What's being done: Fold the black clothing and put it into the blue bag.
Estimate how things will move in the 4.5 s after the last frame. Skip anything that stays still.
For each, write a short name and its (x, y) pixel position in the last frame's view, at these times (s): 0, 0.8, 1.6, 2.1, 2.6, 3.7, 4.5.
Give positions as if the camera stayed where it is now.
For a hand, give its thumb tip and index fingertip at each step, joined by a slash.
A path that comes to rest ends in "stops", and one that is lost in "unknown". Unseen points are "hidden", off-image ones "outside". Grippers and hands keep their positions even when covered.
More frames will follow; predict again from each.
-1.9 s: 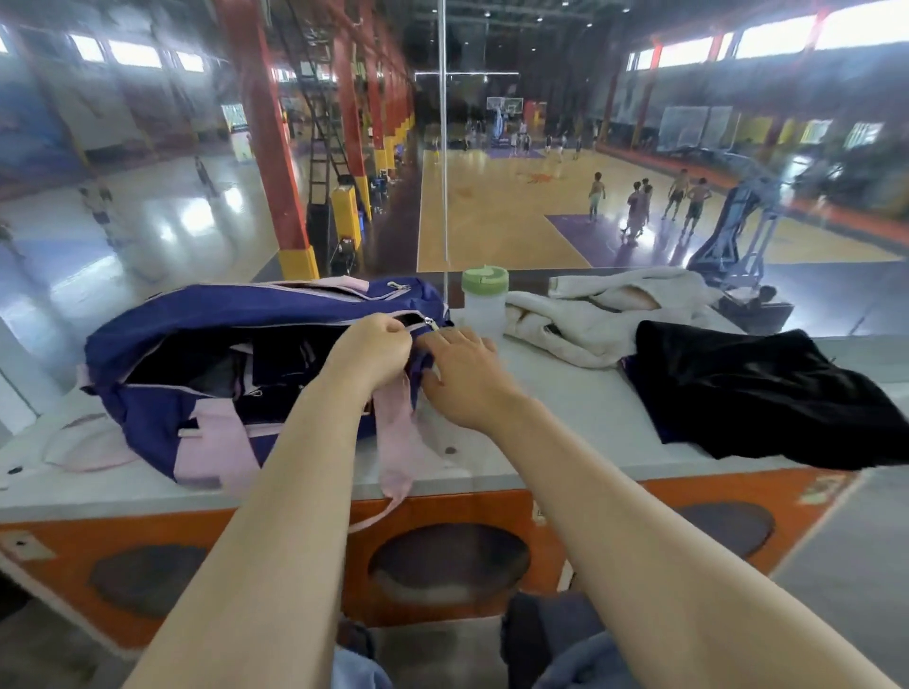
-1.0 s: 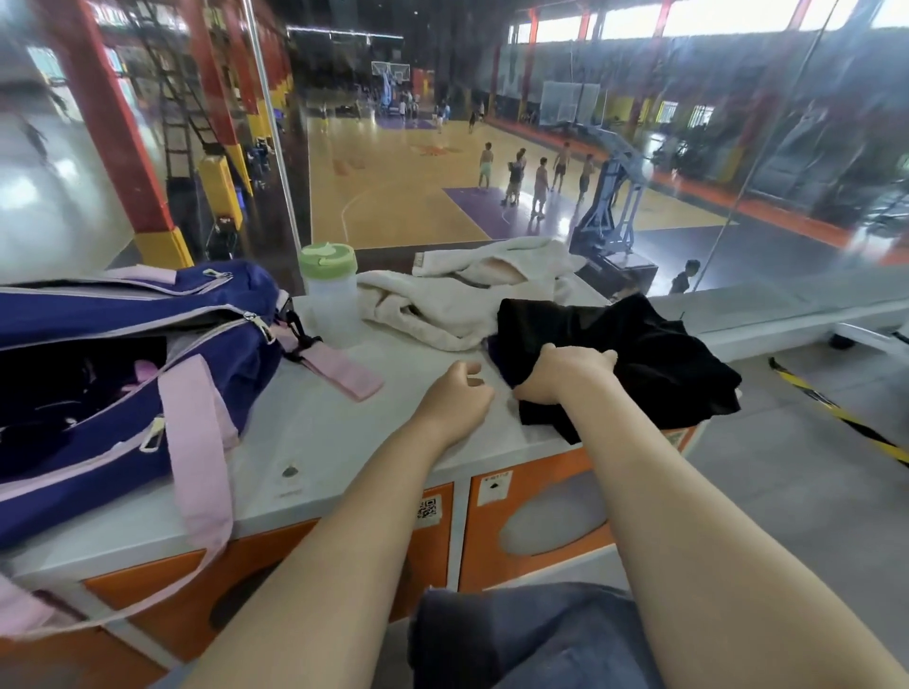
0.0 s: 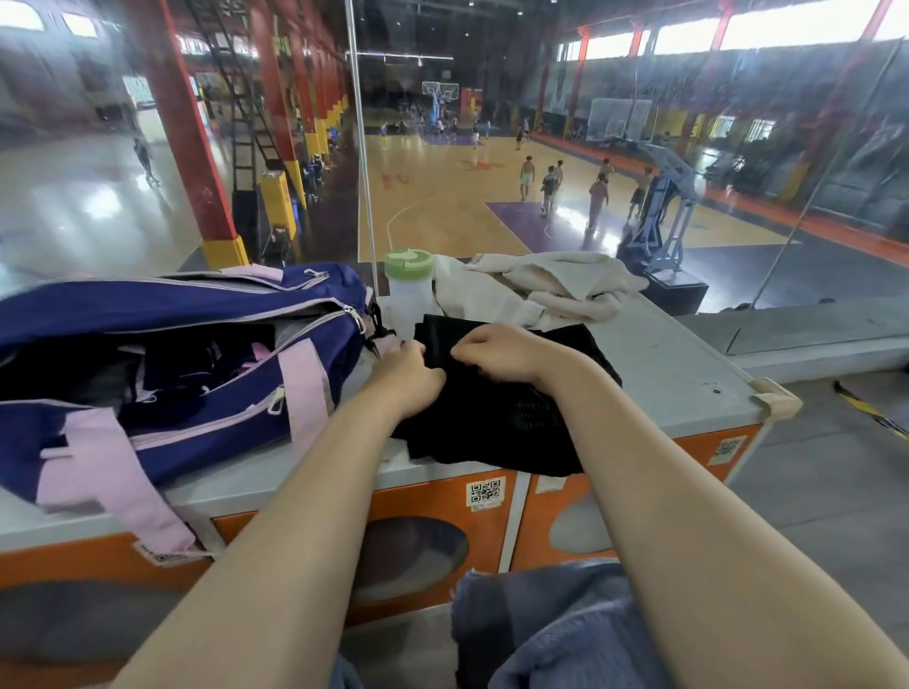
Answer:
black garment: (504, 402) (520, 393) (520, 393) (500, 402) (463, 398) (452, 399) (434, 345)
left hand: (440, 371)/(422, 345) (543, 437)/(532, 381) (532, 356)/(537, 345) (478, 329)/(482, 333) (425, 352)/(436, 344) (433, 373)/(405, 351) (400, 302)/(399, 314)
right hand: (454, 351)/(460, 367) (567, 341)/(579, 337) (532, 294)/(526, 295) (487, 290)/(483, 299) (488, 345)/(468, 342) (455, 353)/(456, 355) (453, 329)/(449, 269)

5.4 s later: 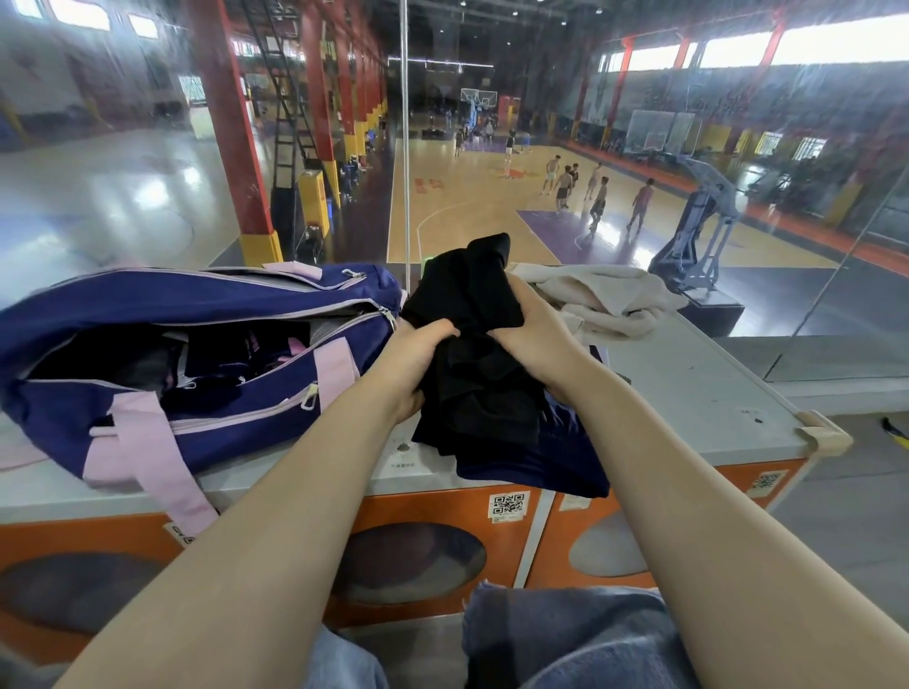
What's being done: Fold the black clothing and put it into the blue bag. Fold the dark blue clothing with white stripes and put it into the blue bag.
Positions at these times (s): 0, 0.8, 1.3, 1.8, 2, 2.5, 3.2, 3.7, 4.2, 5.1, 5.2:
black garment: (473, 352) (311, 387) (195, 411) (252, 358) (294, 296) (327, 327) (339, 346) (372, 328) hidden hidden hidden
navy shorts with white and pink stripes: (547, 448) (547, 448) (547, 448) (547, 448) (547, 448) (547, 448) (547, 448) (547, 448) (547, 448) (523, 432) (522, 433)
blue duffel bag with pink straps: (199, 369) (199, 369) (198, 341) (195, 349) (194, 341) (211, 347) (209, 358) (211, 361) (212, 357) (215, 368) (215, 368)
right hand: (483, 318)/(479, 297) (386, 305)/(385, 272) (338, 261)/(344, 273) (319, 225)/(301, 228) (324, 209)/(301, 213) (349, 256)/(333, 263) (353, 309)/(379, 288) (390, 304)/(388, 309) (391, 302)/(388, 292) (530, 370)/(528, 382) (534, 379)/(539, 386)

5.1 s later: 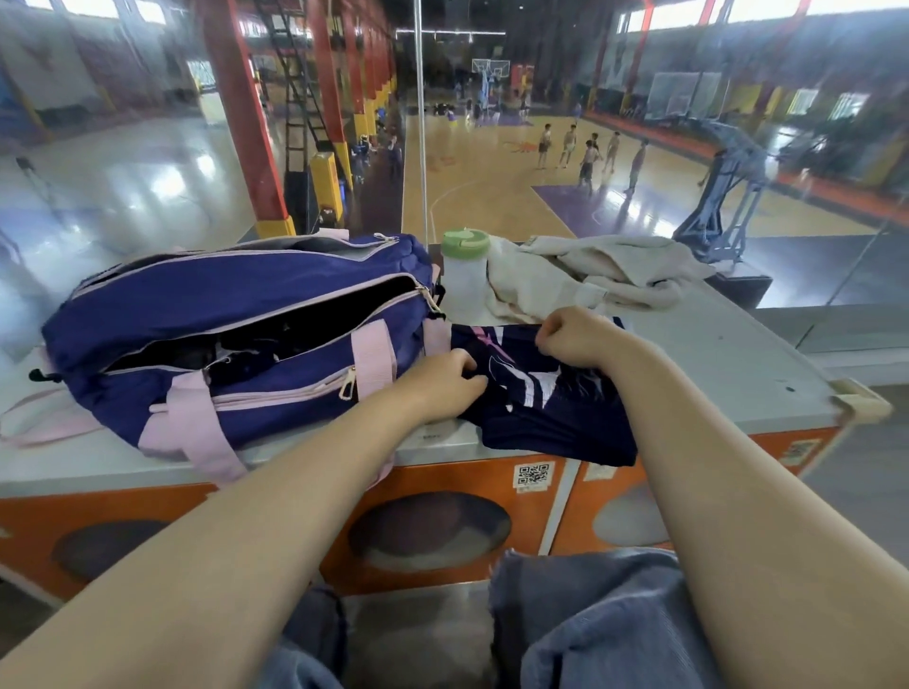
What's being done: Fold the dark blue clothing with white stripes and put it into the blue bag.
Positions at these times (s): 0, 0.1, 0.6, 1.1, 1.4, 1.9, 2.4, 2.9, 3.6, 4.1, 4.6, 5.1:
navy shorts with white and pink stripes: (547, 393) (544, 395) (541, 396) (549, 397) (546, 394) (551, 397) (558, 379) (533, 366) (533, 352) (546, 338) (531, 386) (543, 357)
left hand: (484, 373)/(473, 366) (469, 371)/(460, 356) (475, 376)/(475, 386) (495, 363)/(488, 375) (483, 367)/(501, 358) (466, 361)/(491, 341) (467, 353)/(504, 334) (451, 360)/(466, 351) (496, 331)/(466, 329) (489, 311)/(504, 315) (503, 271)/(516, 312) (511, 304)/(516, 304)
right hand: (551, 339)/(548, 351) (554, 349)/(560, 355) (514, 369)/(533, 378) (508, 358)/(535, 380) (473, 355)/(503, 374) (496, 385)/(516, 387) (484, 446)/(497, 361) (550, 320)/(552, 330) (551, 299)/(536, 302) (588, 274)/(575, 273) (498, 405)/(485, 357) (580, 316)/(570, 271)

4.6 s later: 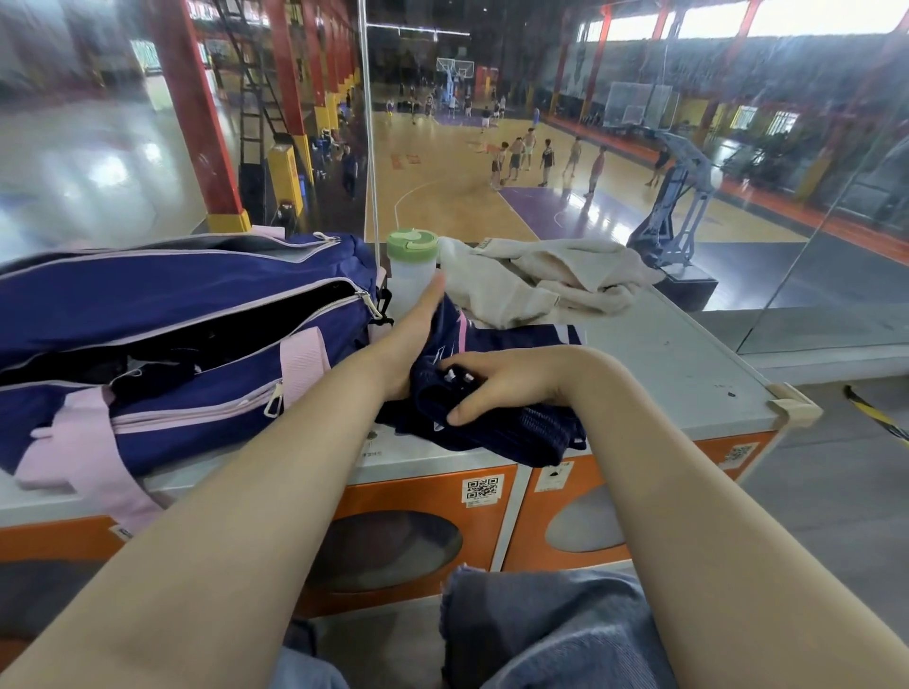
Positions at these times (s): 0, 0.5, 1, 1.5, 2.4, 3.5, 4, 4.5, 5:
navy shorts with white and pink stripes: (483, 398) (496, 367) (488, 355) (517, 294) (490, 326) (311, 416) (261, 389) (214, 320) (194, 333)
blue duffel bag with pink straps: (170, 352) (170, 352) (170, 352) (170, 352) (170, 352) (160, 344) (167, 321) (174, 311) (178, 307)
left hand: (454, 276)/(469, 319) (463, 311)/(469, 311) (438, 264)/(451, 267) (508, 250)/(512, 244) (471, 281)/(461, 256) (93, 182)/(121, 191) (54, 134)/(100, 147) (52, 104)/(111, 123) (55, 110)/(116, 128)
right hand: (446, 420)/(435, 367) (534, 324)/(524, 277) (537, 334)/(551, 341) (546, 263)/(537, 256) (535, 265)/(529, 248) (297, 338)/(267, 321) (214, 308)/(187, 297) (185, 249)/(193, 246) (139, 293)/(163, 263)

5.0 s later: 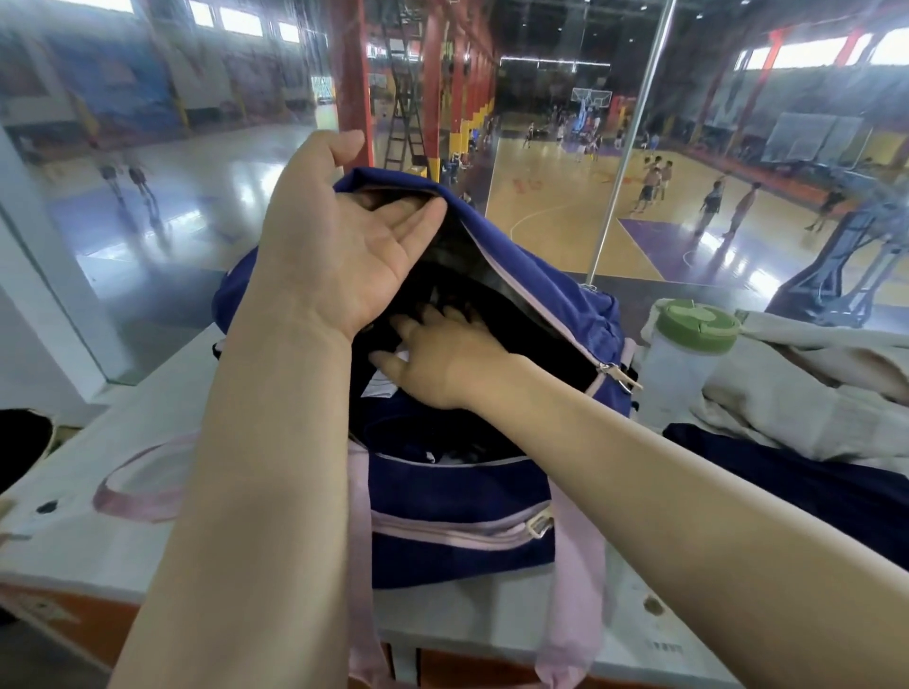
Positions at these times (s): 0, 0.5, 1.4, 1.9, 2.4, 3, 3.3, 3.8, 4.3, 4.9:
navy shorts with white and pink stripes: (412, 398) (405, 401) (387, 371) stops
navy jersey with white and pink markings: (810, 490) (810, 490) (810, 490) (757, 519) (738, 509) (724, 506) (719, 498) (700, 506) (666, 488) (690, 490)
blue duffel bag with pink straps: (419, 376) (422, 380) (398, 421) (382, 424) stops
left hand: (373, 146)/(411, 166) (364, 147)/(411, 173) (606, 355)/(632, 372) (713, 522)/(682, 482) (728, 521)/(660, 511) (706, 547)/(670, 553) (734, 500)/(704, 490) (803, 567)/(725, 448) (735, 474)/(714, 375) (855, 544)/(864, 482)
right hand: (375, 350)/(393, 312) (371, 379)/(394, 330) (632, 464)/(602, 420) (807, 486)/(817, 520) (725, 544)/(709, 495) (797, 539)/(765, 491) (770, 543)/(756, 495) (772, 567)/(736, 548) (726, 582)/(704, 517) (849, 547)/(833, 520)

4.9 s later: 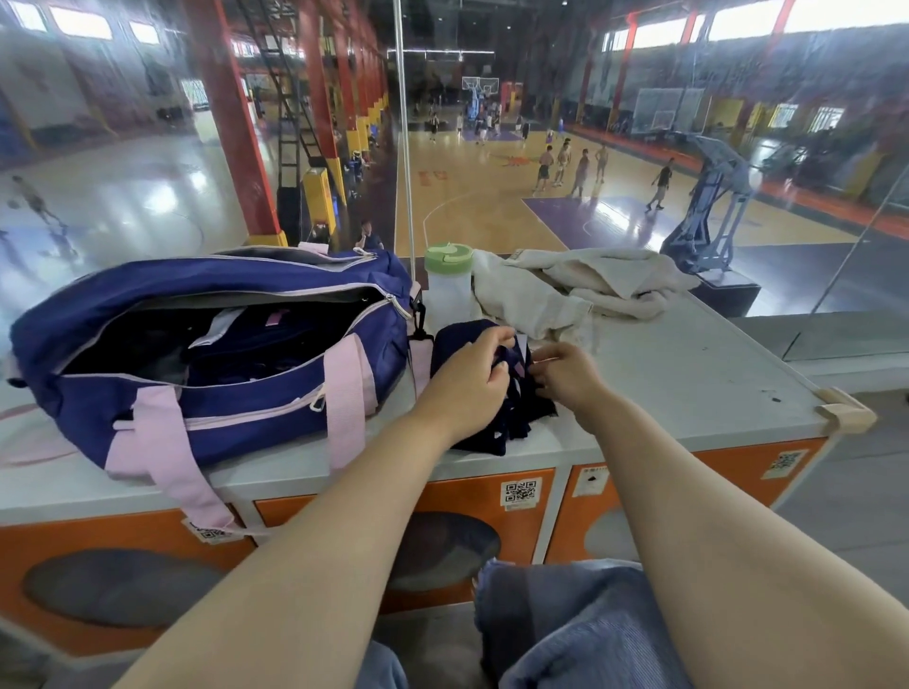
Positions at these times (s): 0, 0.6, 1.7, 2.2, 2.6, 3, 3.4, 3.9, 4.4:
navy jersey with white and pink markings: (494, 384) (489, 377) (470, 358) (369, 359) (269, 382) (255, 390) (230, 390) (184, 371) (136, 350)
blue duffel bag with pink straps: (216, 358) (216, 358) (216, 358) (216, 358) (228, 359) (245, 355) (260, 351) stops
left hand: (503, 361)/(514, 327) (546, 415)/(557, 425) (464, 363)/(470, 351) (333, 349)/(343, 358) (121, 374)/(121, 341) (108, 371)/(92, 343) (107, 376)/(89, 298) (76, 399)/(81, 287) (81, 381)/(71, 264)
right hand: (537, 376)/(528, 363) (496, 347)/(509, 371) (478, 318)/(477, 308) (396, 309)/(379, 301) (293, 324)/(281, 325) (266, 334)/(257, 335) (231, 335)/(224, 337) (208, 312)/(205, 298) (161, 292)/(167, 297)

